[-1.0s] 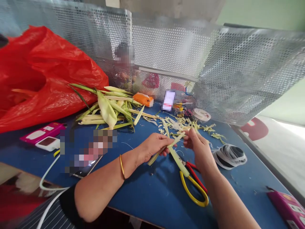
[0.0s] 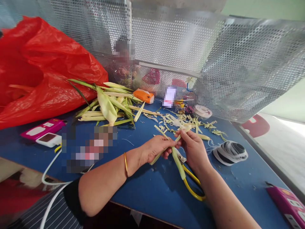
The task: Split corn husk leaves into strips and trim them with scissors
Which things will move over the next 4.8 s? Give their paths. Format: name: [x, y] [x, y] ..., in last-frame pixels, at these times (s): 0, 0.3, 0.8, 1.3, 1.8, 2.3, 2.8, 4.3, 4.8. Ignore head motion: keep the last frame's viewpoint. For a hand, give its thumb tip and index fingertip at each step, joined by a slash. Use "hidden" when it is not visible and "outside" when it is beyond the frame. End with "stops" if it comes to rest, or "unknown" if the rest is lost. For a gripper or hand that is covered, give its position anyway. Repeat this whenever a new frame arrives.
crossed pale green corn husk strips: [173, 146] [172, 142] [168, 134] [168, 129] [170, 130] [169, 129] [170, 132] [173, 149] [172, 144]
left hand: [181, 142]/[179, 149] [181, 140]/[180, 147] [175, 133]/[171, 139] [174, 127]/[173, 129] [175, 132]/[172, 129] [172, 127]/[171, 129] [172, 134]/[171, 133] [178, 150]/[175, 155] [179, 140]/[173, 146]
right hand: [180, 130]/[177, 134] [185, 127]/[180, 131] [172, 140]/[174, 149] [170, 139]/[170, 142] [168, 141]/[169, 152] [173, 135]/[174, 138] [170, 141]/[171, 152] [176, 135]/[180, 142] [181, 130]/[181, 131]

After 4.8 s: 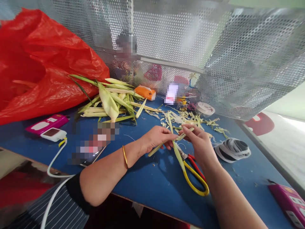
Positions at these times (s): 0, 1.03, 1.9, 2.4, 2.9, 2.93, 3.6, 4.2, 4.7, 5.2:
crossed pale green corn husk strips: [173, 140] [174, 139] [172, 131] [174, 131] [173, 128] [173, 128] [171, 132] [172, 135] [172, 129] [172, 129]
left hand: [180, 136]/[174, 142] [183, 138]/[181, 145] [174, 132]/[174, 136] [168, 119]/[165, 119] [174, 127]/[175, 129] [174, 127]/[175, 130] [173, 126]/[176, 131] [177, 132]/[176, 137] [174, 129]/[175, 126] [174, 131]/[174, 128]
right hand: [182, 126]/[182, 127] [193, 121]/[186, 123] [187, 127]/[185, 123] [177, 131]/[176, 136] [174, 133]/[171, 134] [174, 133]/[171, 135] [180, 127]/[178, 135] [192, 125]/[196, 122] [165, 137]/[166, 145] [165, 139]/[171, 149]

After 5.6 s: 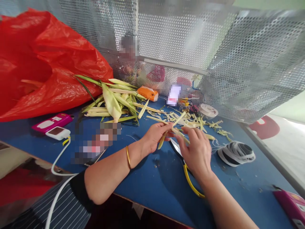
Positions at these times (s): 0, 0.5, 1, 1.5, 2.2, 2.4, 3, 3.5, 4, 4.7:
crossed pale green corn husk strips: [172, 128] [174, 130] [174, 133] [179, 155] [174, 134] [175, 134] [172, 130] [177, 134] [176, 134] [174, 132]
left hand: [173, 124]/[175, 126] [179, 127]/[177, 128] [178, 130]/[176, 134] [184, 157]/[181, 164] [177, 136]/[181, 132] [178, 135]/[180, 132] [177, 131]/[175, 132] [182, 135]/[180, 135] [183, 135]/[181, 133] [175, 130]/[175, 130]
right hand: [176, 135]/[179, 133] [178, 133]/[176, 131] [176, 135]/[172, 136] [178, 137]/[180, 143] [179, 136]/[179, 139] [180, 135]/[178, 138] [173, 141]/[166, 137] [181, 134]/[181, 139] [178, 133]/[180, 137] [182, 133]/[188, 126]

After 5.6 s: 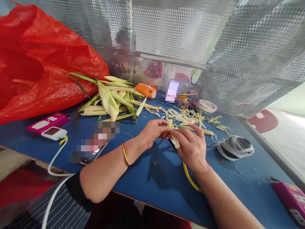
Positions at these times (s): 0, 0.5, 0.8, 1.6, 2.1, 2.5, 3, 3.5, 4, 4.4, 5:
crossed pale green corn husk strips: [172, 130] [176, 130] [176, 129] [170, 124] [172, 127] [173, 130] [172, 131] [173, 131] [173, 131] [175, 134] [180, 145]
left hand: [174, 129]/[172, 127] [178, 133]/[178, 132] [179, 132]/[177, 130] [172, 125]/[172, 123] [172, 127]/[170, 124] [174, 132]/[171, 128] [173, 131]/[170, 127] [174, 132]/[172, 128] [175, 132]/[172, 130] [176, 135]/[174, 134] [183, 149]/[179, 153]
right hand: [176, 134]/[169, 133] [179, 128]/[185, 139] [179, 128]/[180, 136] [176, 126]/[170, 133] [181, 127]/[179, 126] [180, 126]/[178, 129] [176, 132]/[177, 136] [176, 133]/[178, 136] [176, 132]/[177, 136] [179, 128]/[176, 131] [179, 130]/[181, 135]

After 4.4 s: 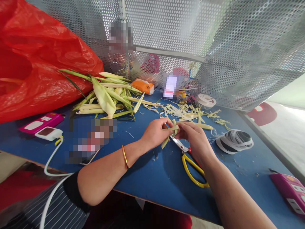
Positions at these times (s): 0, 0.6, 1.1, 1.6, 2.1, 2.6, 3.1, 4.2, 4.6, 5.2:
crossed pale green corn husk strips: [173, 130] [179, 141] [178, 144] [177, 135] [169, 123] [169, 123] [166, 125] [170, 121] [170, 121] [169, 130]
left hand: [175, 131]/[173, 130] [182, 145]/[178, 149] [191, 142]/[178, 148] [183, 137]/[179, 142] [172, 123]/[170, 127] [180, 124]/[172, 129] [179, 123]/[171, 127] [176, 125]/[172, 123] [174, 124]/[171, 125] [180, 130]/[173, 133]
right hand: [178, 124]/[175, 127] [178, 125]/[179, 131] [176, 125]/[178, 131] [181, 121]/[179, 122] [172, 129]/[175, 139] [167, 135]/[162, 132] [164, 140]/[162, 141] [172, 127]/[174, 130] [171, 130]/[173, 136] [176, 123]/[177, 129]

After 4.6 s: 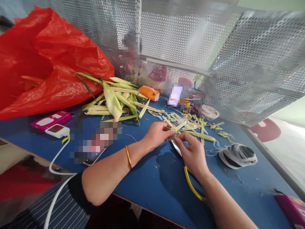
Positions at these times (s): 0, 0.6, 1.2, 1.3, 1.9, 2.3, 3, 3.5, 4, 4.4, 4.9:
crossed pale green corn husk strips: [175, 129] [173, 137] [178, 139] [174, 132] [155, 110] [154, 111] [87, 91] [85, 107] [85, 109] [85, 110] [76, 115]
left hand: [179, 133]/[176, 133] [185, 139]/[177, 141] [182, 139]/[177, 142] [177, 130]/[174, 134] [156, 106]/[156, 110] [156, 106]/[156, 110] [86, 84]/[86, 87] [84, 101]/[86, 103] [84, 103]/[85, 105] [85, 104]/[87, 107] [76, 108]/[79, 111]
right hand: [175, 137]/[177, 144] [181, 132]/[182, 138] [187, 129]/[186, 134] [189, 128]/[184, 130] [129, 214]/[129, 164] [164, 157]/[154, 142] [113, 168]/[118, 145] [107, 158]/[115, 141] [112, 161]/[113, 149] [120, 147]/[115, 140] [110, 153]/[106, 146]

